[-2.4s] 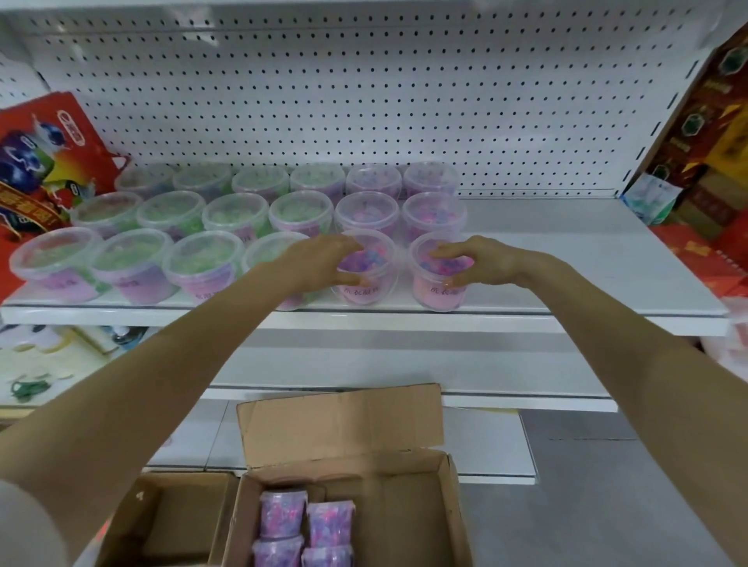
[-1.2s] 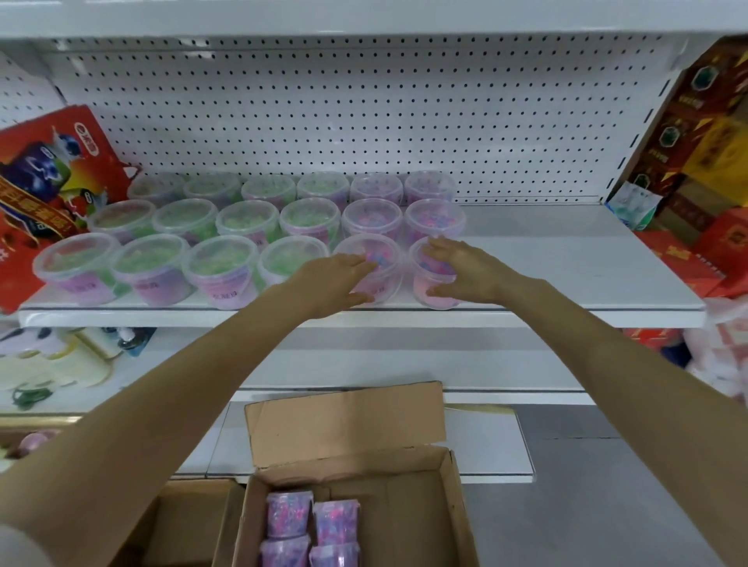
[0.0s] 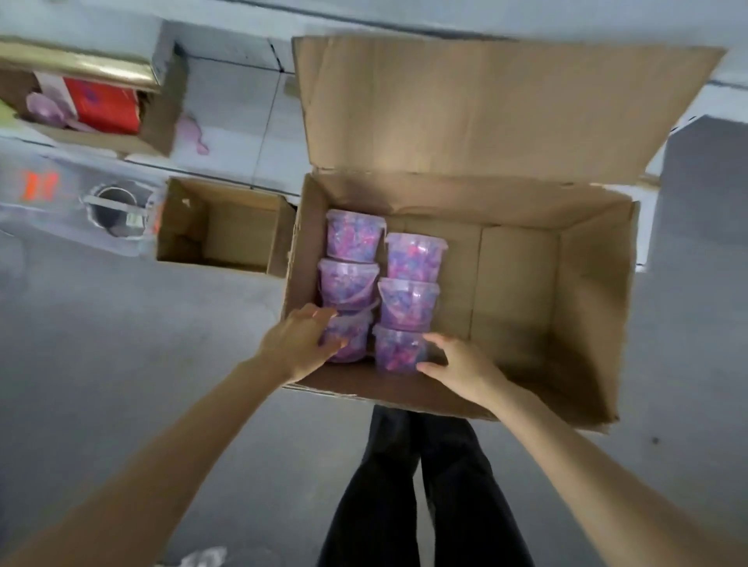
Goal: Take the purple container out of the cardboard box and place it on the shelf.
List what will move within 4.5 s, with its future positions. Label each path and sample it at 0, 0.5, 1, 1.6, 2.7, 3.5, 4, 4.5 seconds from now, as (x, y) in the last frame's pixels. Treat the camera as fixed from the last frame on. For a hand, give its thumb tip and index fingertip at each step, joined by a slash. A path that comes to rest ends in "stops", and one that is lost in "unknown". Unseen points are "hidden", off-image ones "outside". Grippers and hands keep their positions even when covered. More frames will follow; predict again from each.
left hand: (344, 336)/(337, 307) (362, 286)/(353, 260) (368, 220)/(362, 203) (368, 217)/(369, 209) unknown
right hand: (415, 364)/(419, 331) (420, 310)/(425, 285) (422, 250)/(424, 232) (426, 240)/(425, 233) unknown

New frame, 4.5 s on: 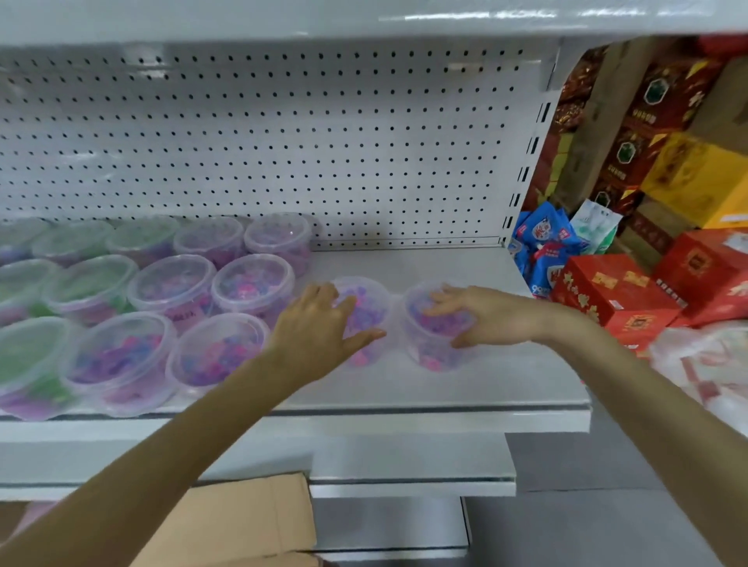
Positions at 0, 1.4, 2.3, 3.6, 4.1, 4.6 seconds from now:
purple lidded plastic tub: (361, 319) (356, 307) (364, 272) (350, 245) (349, 246) (344, 244)
purple lidded plastic tub: (436, 326) (434, 319) (432, 263) (411, 245) stops
left hand: (383, 333)/(352, 309) (321, 326)/(339, 282) (370, 279)/(364, 247) (348, 250)/(356, 226) (348, 252)/(356, 228) (342, 277)/(350, 235)
right hand: (445, 343)/(424, 320) (422, 332)/(416, 292) (438, 270)/(431, 244) (410, 249)/(410, 228) (410, 250)/(411, 230) (405, 290)/(406, 243)

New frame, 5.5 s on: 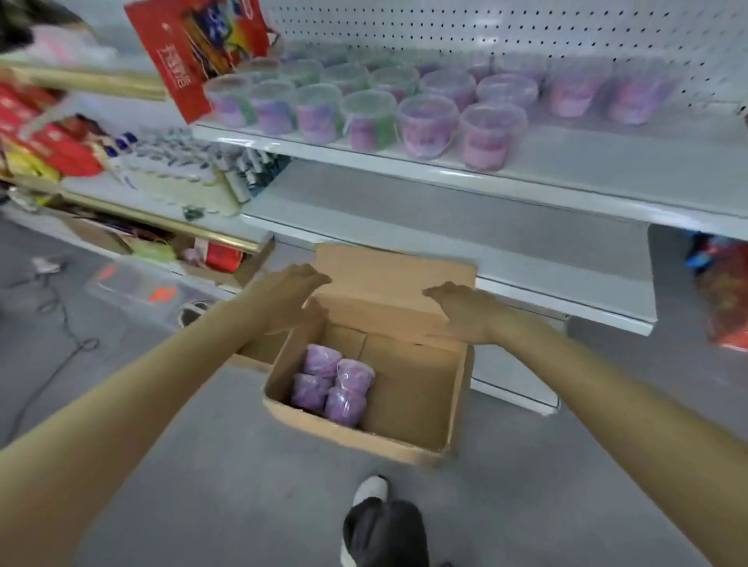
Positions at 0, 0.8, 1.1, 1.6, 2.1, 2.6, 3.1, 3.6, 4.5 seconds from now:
purple lidded plastic tub: (321, 361) (321, 361) (324, 359) (325, 360) (394, 332) (639, 258) (616, 118) (626, 102) (598, 112)
purple lidded plastic tub: (354, 376) (354, 376) (351, 375) (356, 372) (442, 341) (746, 261) (702, 132) (693, 119) (684, 133)
left hand: (328, 307)/(335, 278) (320, 340)/(323, 328) (327, 349)/(332, 344) (327, 351)/(333, 346) (398, 320)/(396, 317) (645, 239)/(614, 236) (625, 102)/(636, 91) (629, 124)/(626, 102) (599, 118)/(611, 92)
right hand: (422, 329)/(423, 287) (353, 352)/(363, 347) (350, 360)/(355, 359) (358, 358)/(362, 357) (452, 330)/(451, 328) outside (720, 107)/(728, 119) (699, 121)/(697, 116) (668, 131)/(667, 120)

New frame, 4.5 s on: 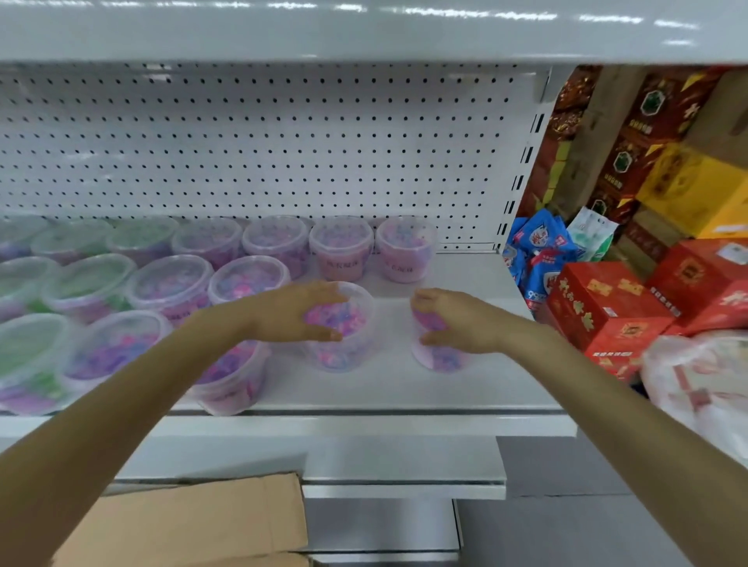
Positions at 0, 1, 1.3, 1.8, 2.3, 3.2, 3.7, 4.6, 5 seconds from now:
purple lidded plastic tub: (341, 325) (338, 321) (331, 316) (335, 307) (334, 297) (337, 290) (332, 286) stops
purple lidded plastic tub: (439, 333) (422, 317) (421, 316) (421, 308) (420, 299) (405, 293) stops
left hand: (341, 337)/(353, 291) (356, 313)/(324, 300) (315, 331)/(313, 294) (333, 325)/(336, 286) (325, 309)/(337, 276) (329, 307)/(337, 277) (319, 330)/(325, 280) outside outside
right hand: (421, 341)/(420, 316) (414, 336)/(406, 299) (417, 333)/(408, 297) (430, 322)/(400, 292) (422, 314)/(404, 281) (402, 304)/(396, 272) (395, 348)/(399, 283) outside outside

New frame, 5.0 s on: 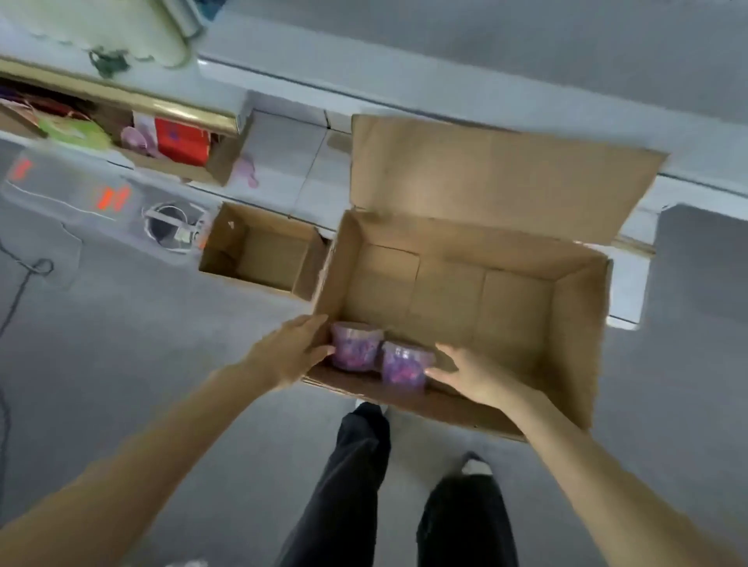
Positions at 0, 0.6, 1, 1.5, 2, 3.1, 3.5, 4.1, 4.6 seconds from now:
purple lidded plastic tub: (355, 347) (358, 344) (359, 345) (370, 334) (457, 302) hidden hidden hidden hidden
purple lidded plastic tub: (406, 365) (404, 363) (404, 365) (414, 352) (525, 326) hidden hidden hidden hidden
left hand: (334, 343)/(328, 310) (361, 333)/(365, 323) (367, 333)/(369, 326) (370, 320)/(367, 322) (459, 288)/(449, 273) unknown
right hand: (424, 368)/(434, 339) (409, 356)/(412, 343) (410, 357)/(409, 342) (423, 338)/(429, 338) (560, 324)/(558, 311) unknown

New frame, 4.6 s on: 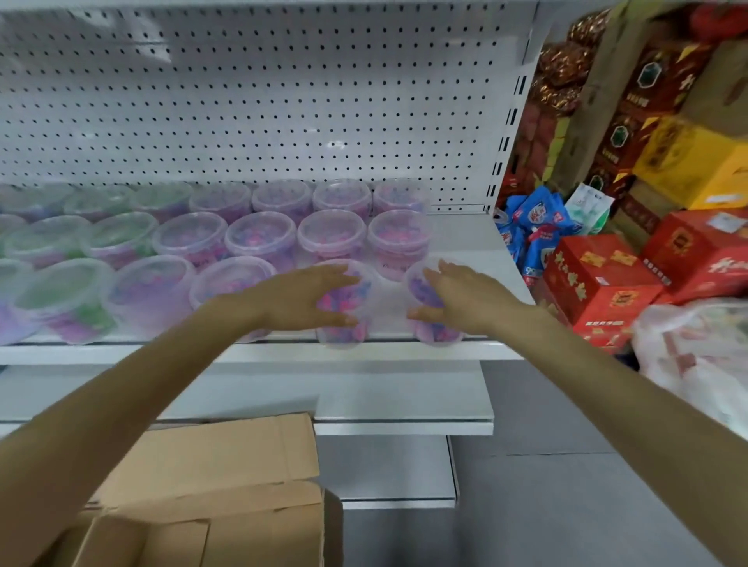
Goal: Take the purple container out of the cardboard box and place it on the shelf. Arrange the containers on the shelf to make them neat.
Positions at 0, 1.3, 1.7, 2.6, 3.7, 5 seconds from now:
purple lidded plastic tub: (345, 303) (341, 292) (337, 293) (331, 293) (316, 290) (316, 290)
purple lidded plastic tub: (436, 302) (425, 297) (426, 297) (401, 296) (351, 410) hidden
left hand: (355, 323)/(361, 277) (341, 301)/(323, 275) (327, 313)/(335, 271) (331, 312)/(340, 268) (66, 530)/(71, 426) outside
right hand: (407, 313)/(424, 279) (416, 306)/(411, 269) (419, 307)/(411, 272) (405, 307)/(396, 271) (196, 538)/(191, 419) outside

